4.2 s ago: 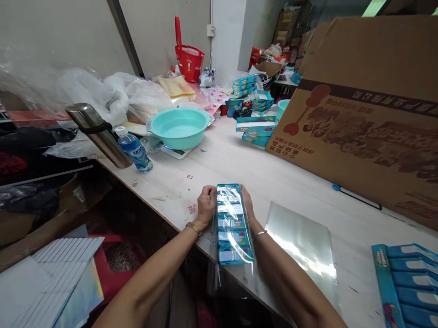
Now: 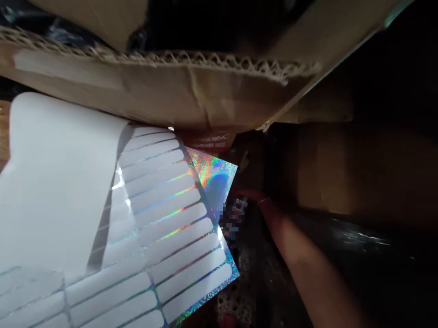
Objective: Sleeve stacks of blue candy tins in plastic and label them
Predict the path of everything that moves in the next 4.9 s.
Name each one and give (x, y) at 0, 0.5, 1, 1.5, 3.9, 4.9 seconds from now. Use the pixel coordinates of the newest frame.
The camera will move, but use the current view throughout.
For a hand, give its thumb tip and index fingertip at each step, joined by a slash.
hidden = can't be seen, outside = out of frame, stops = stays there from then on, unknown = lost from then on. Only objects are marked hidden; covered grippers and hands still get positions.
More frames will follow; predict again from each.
plastic-sleeved stack of blue candy tins: (234, 217) (236, 228) hidden hidden hidden hidden

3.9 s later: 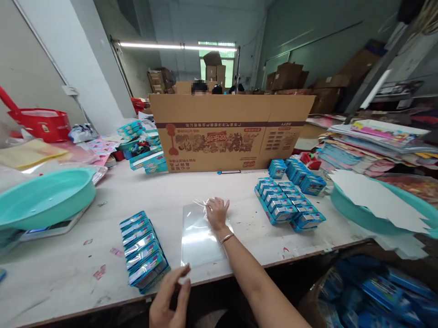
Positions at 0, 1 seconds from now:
left hand: (187, 283)/(187, 270) (191, 194)/(194, 194)
right hand: (209, 206)/(205, 208) (214, 208)/(218, 210)

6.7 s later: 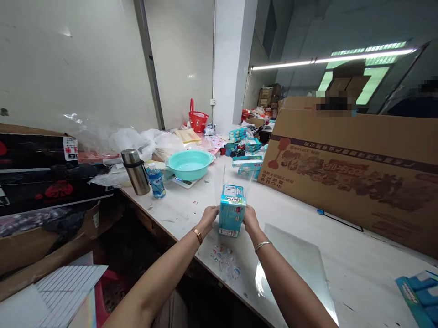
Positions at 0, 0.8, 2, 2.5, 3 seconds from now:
stack of blue candy tins: (232, 209) (230, 233) (234, 253) (233, 253) (155, 247)
clear plastic sleeve: (235, 190) (235, 248) (236, 261) (233, 258) (155, 251)
left hand: (224, 207)/(218, 213) (212, 207)/(213, 214) (201, 218)/(206, 220) (222, 219)/(219, 227) (142, 220)/(141, 229)
right hand: (237, 204)/(240, 213) (228, 204)/(232, 210) (234, 207)/(236, 212) (265, 276)/(256, 289) (178, 256)/(177, 264)

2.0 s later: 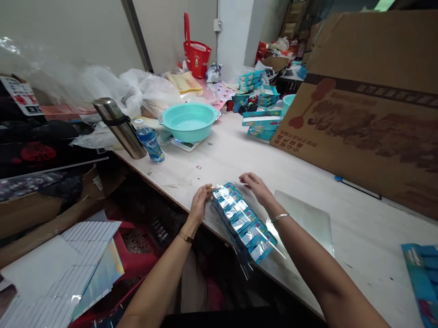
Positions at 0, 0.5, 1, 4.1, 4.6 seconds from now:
stack of blue candy tins: (243, 221) (243, 223) (156, 218) hidden hidden
stack of blue candy tins: (423, 281) (423, 281) hidden outside (424, 268)
clear plastic sleeve: (245, 230) (243, 228) (157, 222) hidden hidden
left hand: (207, 187)/(212, 187) (231, 189)/(226, 195) (136, 190)/(139, 197) (226, 254)/(229, 251) (209, 255)/(209, 250)
right hand: (245, 176)/(246, 180) (280, 252)/(265, 256) (182, 230)/(183, 234) (425, 293)/outside (388, 261)/outside

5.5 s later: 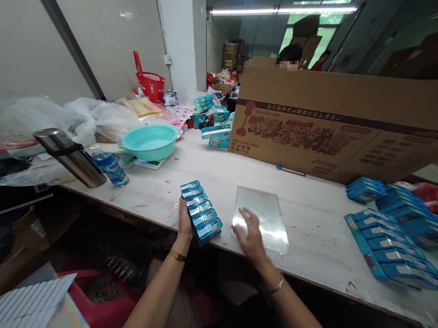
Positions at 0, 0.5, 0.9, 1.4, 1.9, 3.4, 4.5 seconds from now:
clear plastic sleeve: (261, 217) (255, 217) (259, 217) (269, 215) (248, 218) (230, 267) outside
left hand: (182, 194)/(198, 194) (186, 211)/(184, 204) (260, 195)/(258, 174) (261, 188)/(266, 186) (217, 182)/(208, 179) (174, 239)/(177, 244) (207, 239)/(206, 243)
right hand: (234, 222)/(239, 206) (258, 196)/(254, 199) (265, 194)/(260, 193) (276, 196)/(293, 184) (273, 234)/(269, 234) (273, 268)/(259, 274) (235, 239)/(221, 231)

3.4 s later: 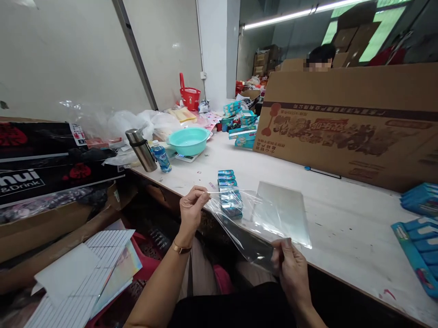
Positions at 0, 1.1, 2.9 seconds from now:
stack of blue candy tins: (229, 193) (229, 193) (225, 167)
clear plastic sleeve: (245, 226) (232, 296) (223, 150)
left hand: (207, 193)/(208, 200) (229, 200)/(228, 208) (215, 165)/(211, 172)
right hand: (283, 237)/(272, 246) (250, 202)/(240, 201) (232, 159)/(232, 164)

